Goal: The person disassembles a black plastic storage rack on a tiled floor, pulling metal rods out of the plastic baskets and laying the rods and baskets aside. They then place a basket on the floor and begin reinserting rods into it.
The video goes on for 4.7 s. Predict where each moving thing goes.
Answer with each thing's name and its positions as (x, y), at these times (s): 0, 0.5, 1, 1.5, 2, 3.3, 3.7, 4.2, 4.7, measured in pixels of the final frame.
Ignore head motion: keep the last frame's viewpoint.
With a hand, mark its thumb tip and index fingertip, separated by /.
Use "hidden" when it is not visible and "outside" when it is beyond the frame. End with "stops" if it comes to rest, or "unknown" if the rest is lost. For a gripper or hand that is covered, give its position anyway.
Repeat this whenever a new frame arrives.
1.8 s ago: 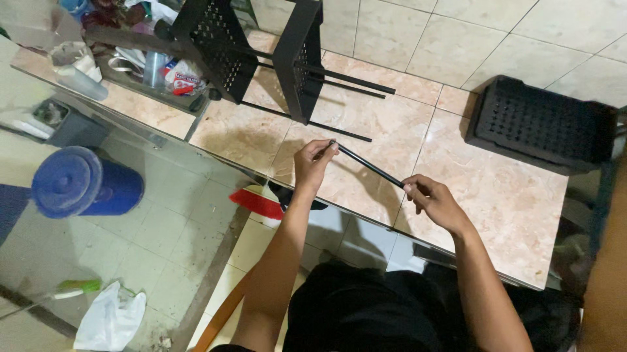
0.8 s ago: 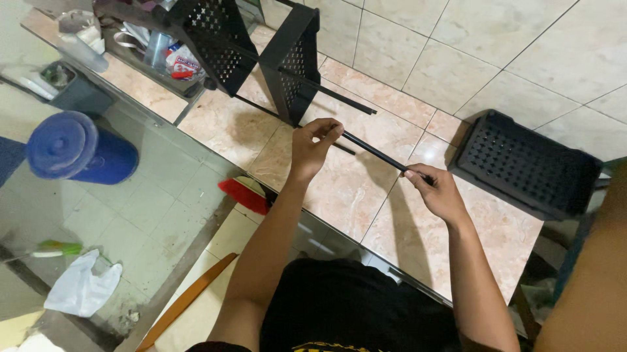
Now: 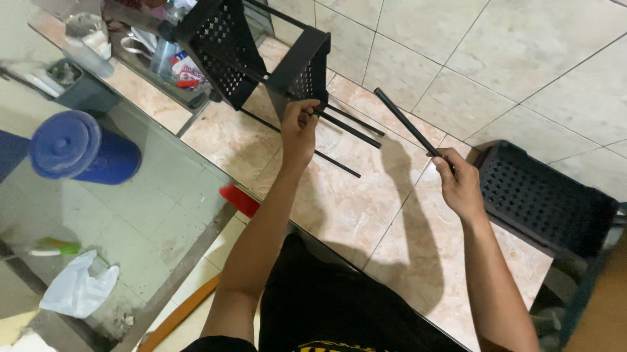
black metal rod: (412, 128) (392, 88) (373, 70) (377, 61) stops
left hand: (317, 118)/(318, 104) (314, 49)/(317, 31) (319, 50)/(317, 34) stops
right hand: (434, 159)/(432, 155) (415, 109)/(414, 96) (396, 88)/(394, 76) (400, 76)/(399, 64) (398, 78)/(397, 70) stops

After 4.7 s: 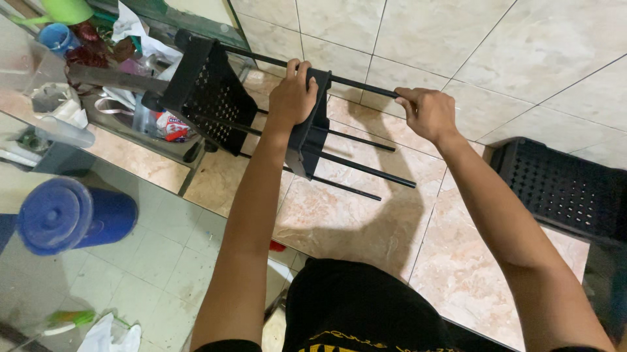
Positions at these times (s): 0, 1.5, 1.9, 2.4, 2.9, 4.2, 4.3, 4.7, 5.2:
left hand: (314, 81)/(309, 65) (314, 80)/(309, 66) (315, 81)/(310, 66) (319, 83)/(312, 67) (325, 84)/(319, 74) stops
right hand: (398, 99)/(396, 92) (396, 103)/(395, 95) (398, 97)/(397, 92) (402, 101)/(396, 103) (406, 103)/(402, 103) (406, 105)/(401, 107) (405, 103)/(400, 109) (400, 105)/(402, 98) (401, 103)/(402, 97)

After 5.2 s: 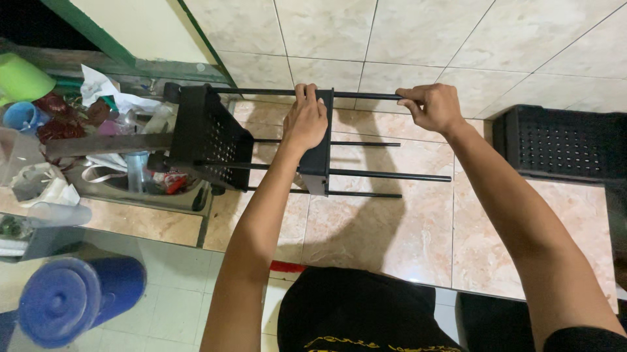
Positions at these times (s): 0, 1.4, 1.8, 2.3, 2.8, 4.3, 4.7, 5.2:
right hand: (400, 101)/(399, 95) (391, 102)/(411, 101) (390, 98)/(408, 106) (391, 100)/(408, 110) (391, 105)/(408, 105) (389, 102)/(404, 109) (387, 100)/(406, 113) (393, 103)/(405, 99)

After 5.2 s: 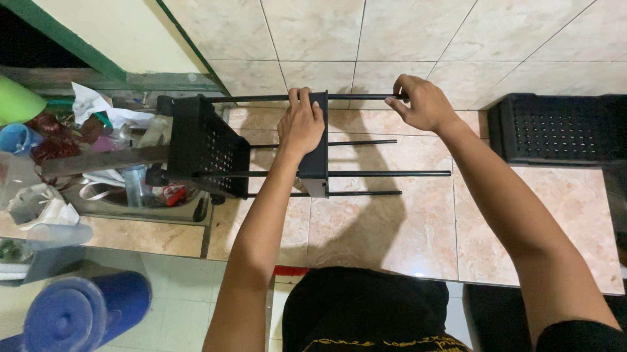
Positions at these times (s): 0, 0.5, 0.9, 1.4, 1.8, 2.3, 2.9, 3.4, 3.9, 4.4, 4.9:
left hand: (316, 104)/(308, 93) (316, 104)/(308, 91) (316, 103)/(308, 91) (314, 105)/(308, 95) (316, 106)/(306, 90) (449, 151)/(461, 139) (477, 210)/(488, 198) (449, 244)/(445, 213) (440, 243)/(437, 217) (447, 240)/(435, 222) (494, 152)/(469, 146)
right hand: (388, 99)/(399, 95) (434, 143)/(441, 131) (419, 220)/(438, 185) (422, 219)/(438, 185) (443, 217)/(446, 199) (493, 242)/(514, 223) (543, 249)/(571, 224) (549, 263)/(561, 230) (547, 263)/(555, 233) (562, 236)/(563, 225) outside

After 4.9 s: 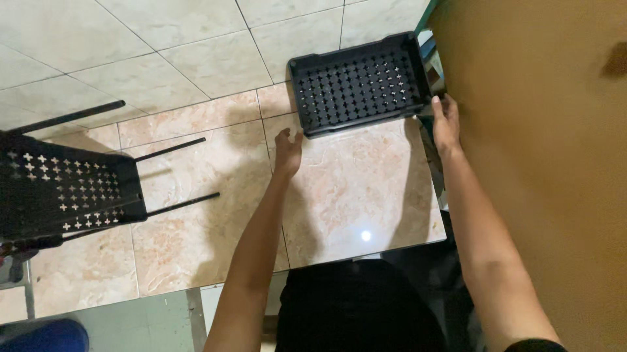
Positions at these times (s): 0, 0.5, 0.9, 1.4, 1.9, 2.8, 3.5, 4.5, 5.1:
black perforated plastic basket: (360, 85) (357, 87) (319, 100) (266, 129) (258, 138) (321, 95) (387, 85) (348, 98) (343, 94)
black perforated plastic basket: hidden hidden hidden hidden hidden (258, 151) (275, 164) (282, 187) (282, 187)
left hand: (303, 122)/(288, 119) (305, 123)/(301, 118) (269, 140)/(266, 135) (214, 167)/(214, 163) (205, 171)/(207, 173) (262, 132)/(263, 127) (308, 181)/(312, 177) (302, 144)/(287, 129) (314, 147)/(292, 122)
right hand: (434, 91)/(445, 86) (416, 97)/(417, 93) (380, 107)/(381, 97) (328, 133)/(331, 125) (317, 139)/(326, 138) (391, 101)/(392, 96) (461, 89)/(472, 83) (403, 91)/(408, 91) (393, 104)/(403, 82)

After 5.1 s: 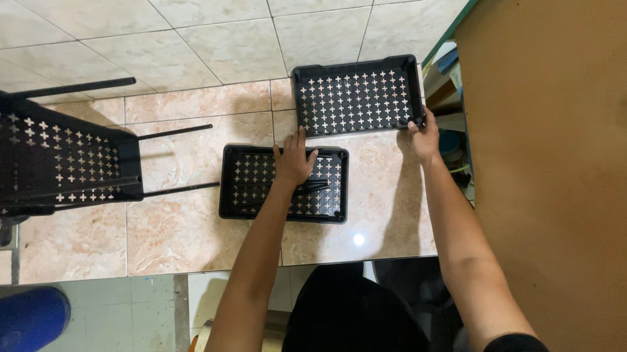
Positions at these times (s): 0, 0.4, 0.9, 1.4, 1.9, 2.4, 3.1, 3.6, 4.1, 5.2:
black perforated plastic basket: (284, 184) (284, 184) (284, 184) (284, 184) (284, 186) (275, 203) (262, 191) (212, 183) stops
bunch of black metal rods: (297, 189) (297, 189) (297, 189) (297, 189) (297, 189) (297, 189) (297, 189) (297, 189) (235, 186) (243, 184)
left hand: (321, 147)/(302, 119) (324, 146)/(304, 117) (324, 144)/(309, 115) (294, 183)/(275, 156) (272, 223)/(263, 208) (249, 242)/(251, 227) (203, 225)/(193, 210) (170, 228)/(148, 201) (159, 224)/(142, 207) (176, 212)/(176, 200)
right hand: (406, 113)/(420, 92) (410, 112)/(421, 99) (415, 114)/(435, 114) (377, 184)/(380, 175) (334, 212)/(346, 192) (332, 216)/(330, 204) (319, 201)/(322, 191) (266, 189)/(268, 171) (249, 193)/(242, 179) (239, 193)/(233, 186)

